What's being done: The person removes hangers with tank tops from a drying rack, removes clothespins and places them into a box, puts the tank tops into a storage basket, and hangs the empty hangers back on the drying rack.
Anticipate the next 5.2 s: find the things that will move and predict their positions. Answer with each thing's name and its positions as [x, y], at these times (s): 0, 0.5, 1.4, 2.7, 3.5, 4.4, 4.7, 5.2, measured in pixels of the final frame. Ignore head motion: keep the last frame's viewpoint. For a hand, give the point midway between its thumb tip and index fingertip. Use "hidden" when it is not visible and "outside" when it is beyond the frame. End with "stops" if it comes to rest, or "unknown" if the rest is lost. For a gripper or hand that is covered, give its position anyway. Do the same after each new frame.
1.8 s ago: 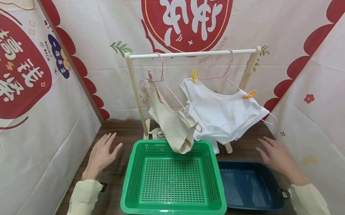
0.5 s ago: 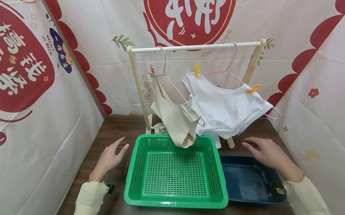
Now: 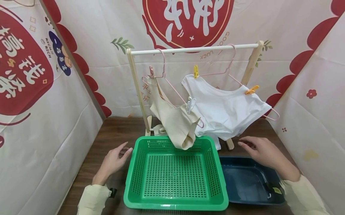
left hand: [136, 146] [140, 148] [144, 150] stops
right hand: [245, 144] [240, 143] [230, 137] [212, 117] [198, 111] [192, 111] [192, 110] [193, 108]

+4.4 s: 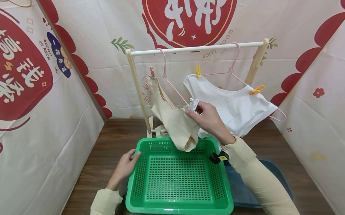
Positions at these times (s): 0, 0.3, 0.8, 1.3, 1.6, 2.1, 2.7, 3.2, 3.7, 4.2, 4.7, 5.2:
beige tank top: [176, 122] [176, 122] [176, 122] [179, 118] [179, 118] [178, 118] [180, 120] [183, 122] [187, 123] [191, 125] [192, 128] [190, 132]
pink wire hanger: [165, 78] [165, 78] [166, 77] [171, 71] [171, 70] [174, 68] [179, 69] [182, 69] [186, 71] [189, 70] [193, 72] [189, 77]
pink clothespin: [153, 72] [151, 73] [153, 71] [157, 65] [156, 64] [157, 61] [160, 62] [161, 62] [163, 63] [165, 63] [166, 66] [160, 72]
white clothespin: [193, 105] [194, 104] [196, 103] [201, 99] [203, 98] [208, 99] [216, 101] [222, 104] [228, 107] [235, 109] [241, 113] [243, 117]
right hand: [194, 112] [194, 111] [195, 109] [200, 106] [203, 105] [205, 104] [212, 107] [217, 111] [223, 113] [229, 117] [235, 119] [236, 124]

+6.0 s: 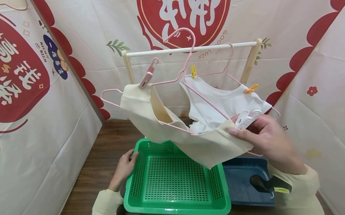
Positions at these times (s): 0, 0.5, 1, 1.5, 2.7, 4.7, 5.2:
beige tank top: [182, 139] [181, 142] [180, 145] [179, 152] [177, 155] hidden [183, 177]
pink wire hanger: [182, 79] [184, 77] [186, 76] [187, 77] [203, 65] hidden [193, 92]
pink clothespin: [148, 76] [146, 74] [144, 72] [143, 73] [150, 52] hidden [145, 89]
white clothespin: [246, 119] [253, 120] [257, 121] [266, 125] [291, 128] hidden [278, 140]
left hand: [144, 150] [144, 151] [144, 151] [143, 155] [139, 160] unknown
right hand: [237, 126] [243, 126] [248, 128] [257, 133] [276, 136] unknown

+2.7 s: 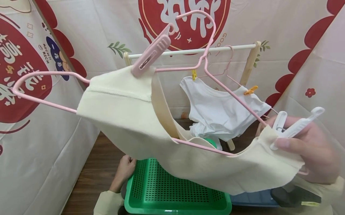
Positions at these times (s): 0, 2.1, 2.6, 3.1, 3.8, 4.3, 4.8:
beige tank top: [178, 155] hidden [184, 177] [186, 170] [186, 165] [186, 166] [183, 168]
pink wire hanger: [204, 67] hidden [194, 93] [193, 94] [192, 96] [188, 104] [179, 115]
pink clothespin: [152, 54] hidden [147, 90] [156, 90] [163, 91] [160, 101] [155, 115]
white clothespin: [290, 128] hidden [277, 140] [258, 134] [246, 129] [237, 133] [227, 138]

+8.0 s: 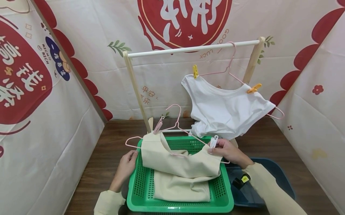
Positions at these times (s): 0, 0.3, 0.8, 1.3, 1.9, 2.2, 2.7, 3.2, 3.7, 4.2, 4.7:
left hand: [144, 151] [139, 152] [133, 146] [132, 139] [144, 130] [152, 127] [162, 123] [167, 121] [171, 123] [169, 125] [167, 128]

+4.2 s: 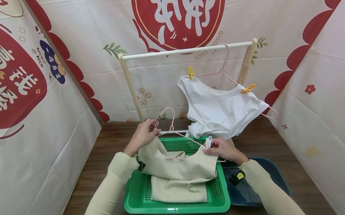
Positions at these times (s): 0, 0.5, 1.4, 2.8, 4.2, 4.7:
pink clothespin: [155, 127] [154, 127] [152, 129] [165, 131] [188, 143] [203, 153]
left hand: [165, 127] [163, 129] [162, 130] [175, 133] [197, 145] [210, 154]

